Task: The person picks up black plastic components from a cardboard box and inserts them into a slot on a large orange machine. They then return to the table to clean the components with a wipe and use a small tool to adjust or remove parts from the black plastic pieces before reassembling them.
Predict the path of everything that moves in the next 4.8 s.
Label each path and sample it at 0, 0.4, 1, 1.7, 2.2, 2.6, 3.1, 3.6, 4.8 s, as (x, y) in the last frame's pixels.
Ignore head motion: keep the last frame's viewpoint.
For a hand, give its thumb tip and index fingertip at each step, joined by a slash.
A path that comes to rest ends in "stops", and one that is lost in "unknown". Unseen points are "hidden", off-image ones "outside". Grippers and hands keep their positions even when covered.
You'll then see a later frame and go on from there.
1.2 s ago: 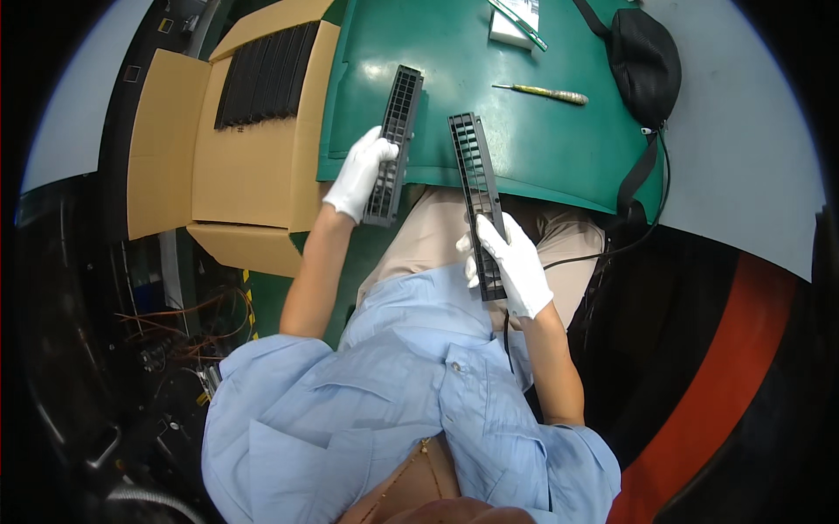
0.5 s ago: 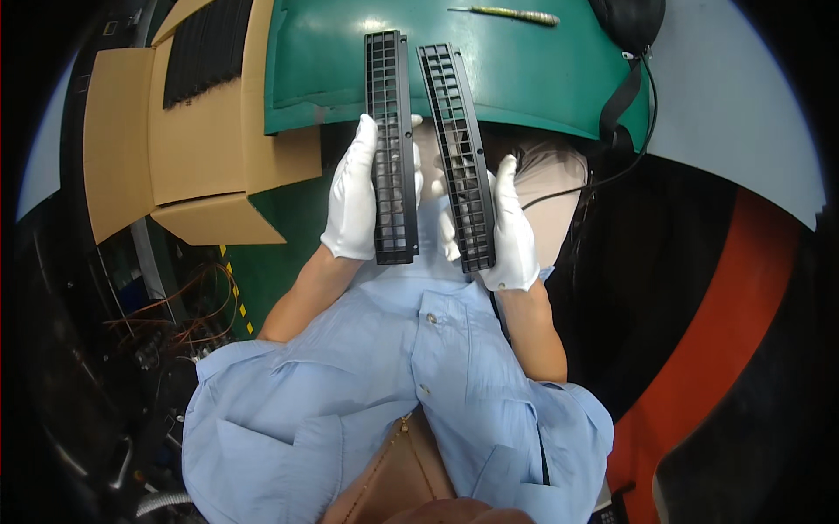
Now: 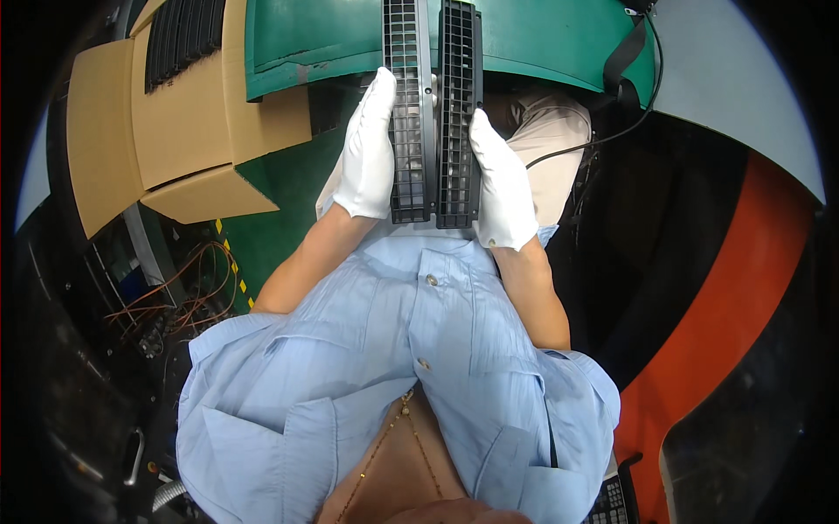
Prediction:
left hand: (378, 73)/(429, 82) (384, 75)/(431, 80) (379, 78)/(429, 82) (366, 81)/(431, 84) (358, 89)/(433, 92) (359, 96)/(424, 91) (364, 101)/(419, 83) (356, 107)/(414, 91) (341, 90)/(423, 84)
right hand: (475, 121)/(448, 107) (472, 130)/(454, 113) (469, 135)/(453, 113) (467, 148)/(455, 124) (462, 162)/(454, 137) stops

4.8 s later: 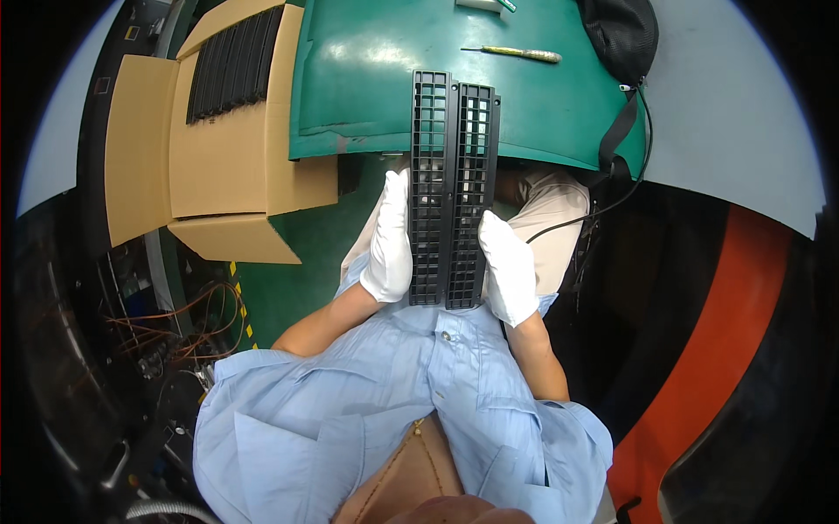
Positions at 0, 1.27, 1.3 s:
black plastic grille: (430, 187) (414, 215) (407, 213)
black plastic grille: (472, 196) (429, 198) (422, 196)
left hand: (384, 172)/(448, 171) (428, 215)/(424, 193) (427, 218)/(423, 188)
right hand: (476, 242)/(469, 219) (416, 117)/(444, 84) (402, 111)/(427, 80)

